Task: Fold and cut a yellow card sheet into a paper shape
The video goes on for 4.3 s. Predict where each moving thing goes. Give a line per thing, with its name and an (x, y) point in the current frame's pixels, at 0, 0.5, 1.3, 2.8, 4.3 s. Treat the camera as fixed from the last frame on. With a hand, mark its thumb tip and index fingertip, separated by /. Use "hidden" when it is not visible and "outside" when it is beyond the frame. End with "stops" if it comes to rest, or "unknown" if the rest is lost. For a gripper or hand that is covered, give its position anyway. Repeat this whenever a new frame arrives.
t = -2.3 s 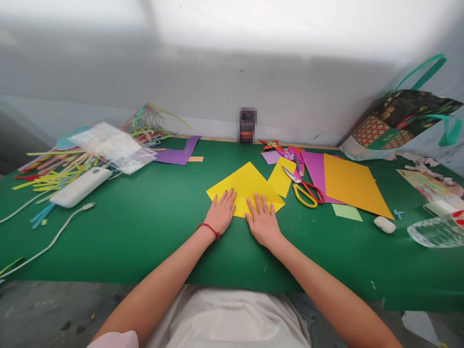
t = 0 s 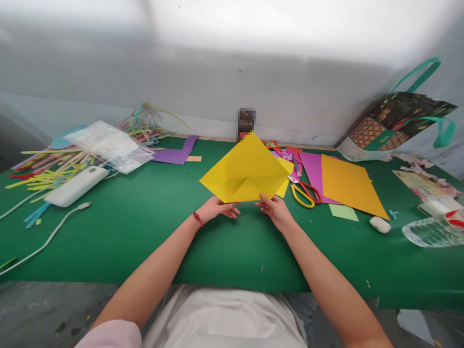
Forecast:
large folded yellow card sheet: (246, 173) (238, 182) (237, 195) stops
right hand: (258, 195)/(260, 193) (255, 201)/(257, 197) (252, 205)/(246, 197) (238, 221)/(237, 204) (244, 213)/(234, 200)

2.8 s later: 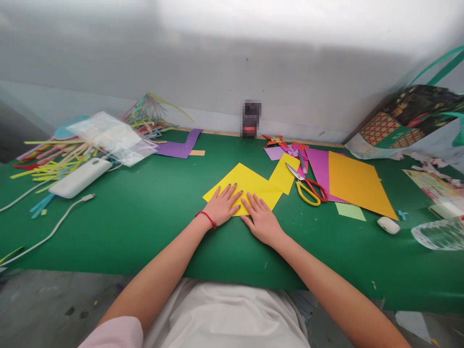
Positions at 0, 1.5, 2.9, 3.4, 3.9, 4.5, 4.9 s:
right hand: (241, 216)/(240, 200) (247, 209)/(237, 196) (232, 208)/(232, 187) (271, 183)/(253, 182) (249, 196)/(247, 189) (250, 197)/(245, 196) (250, 200)/(242, 189)

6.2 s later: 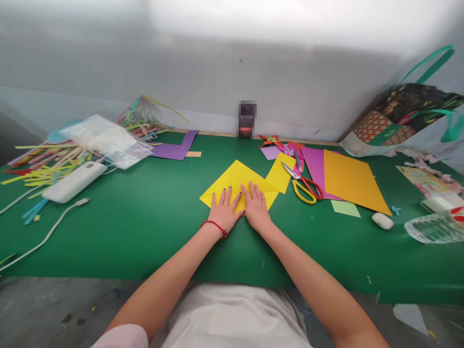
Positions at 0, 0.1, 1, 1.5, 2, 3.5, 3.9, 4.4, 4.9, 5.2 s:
left hand: (243, 211)/(240, 194) (243, 210)/(240, 194) (236, 211)/(236, 197) (226, 212)/(229, 200) (219, 213)/(226, 201) (236, 217)/(233, 209) (234, 217)/(233, 211) stops

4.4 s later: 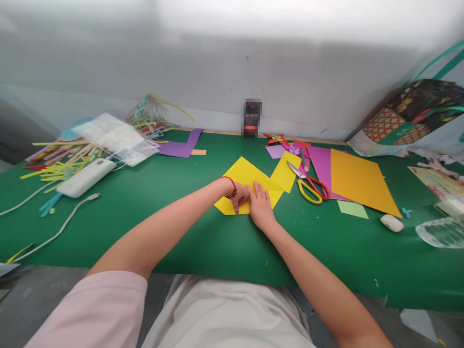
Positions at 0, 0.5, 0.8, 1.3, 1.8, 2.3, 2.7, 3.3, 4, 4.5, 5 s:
left hand: (236, 217)/(236, 209) (236, 216)/(236, 207) (235, 217)/(235, 208) (229, 214)/(232, 208) (227, 217)/(232, 209) (224, 213)/(232, 207) (226, 213)/(233, 208) (237, 212)/(235, 208) (240, 217)/(233, 209) (241, 205)/(233, 207) (234, 181)/(236, 182)
right hand: (251, 199)/(246, 186) (252, 199)/(246, 186) (253, 199)/(245, 186) (253, 199)/(245, 187) (254, 200)/(245, 187) (254, 199)/(245, 187) (254, 200)/(245, 187) (254, 200)/(245, 187) (267, 187)/(262, 180) (272, 184)/(274, 176) (275, 180)/(277, 184)

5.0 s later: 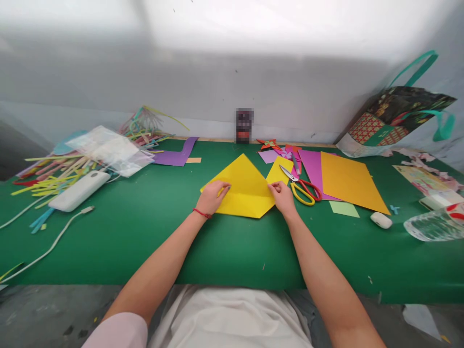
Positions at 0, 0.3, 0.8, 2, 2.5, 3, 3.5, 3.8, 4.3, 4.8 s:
large folded yellow card sheet: (241, 189) (261, 165) (240, 172) (250, 179) (240, 185) (234, 201) (237, 201) stops
left hand: (228, 187)/(231, 189) (218, 177)/(214, 168) (235, 188)/(236, 211) (238, 202)/(240, 198) (215, 179)/(217, 175) (215, 184)/(219, 180) (229, 195)/(225, 184) (229, 195)/(227, 184) (228, 197)/(237, 190) (229, 195)/(237, 191)
right hand: (268, 184)/(271, 189) (282, 177)/(284, 182) (267, 183)/(267, 186) (269, 181)/(269, 186) (276, 182)/(281, 164) (256, 209)/(250, 211) (253, 214)/(248, 216) (246, 211)/(248, 216) (245, 206)/(245, 204) (246, 213)/(249, 215)

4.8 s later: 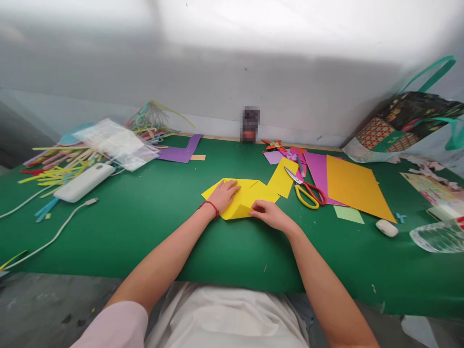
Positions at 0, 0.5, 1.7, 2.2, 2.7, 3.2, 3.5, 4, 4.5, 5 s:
left hand: (232, 193)/(240, 190) (236, 187)/(237, 187) (235, 192)/(240, 184) (235, 193)/(240, 184) (237, 193)/(241, 184) (239, 195)/(241, 184) (241, 198)/(241, 184) unknown
right hand: (249, 213)/(253, 215) (250, 219)/(256, 218) (250, 217)/(251, 222) (250, 203)/(252, 210) stops

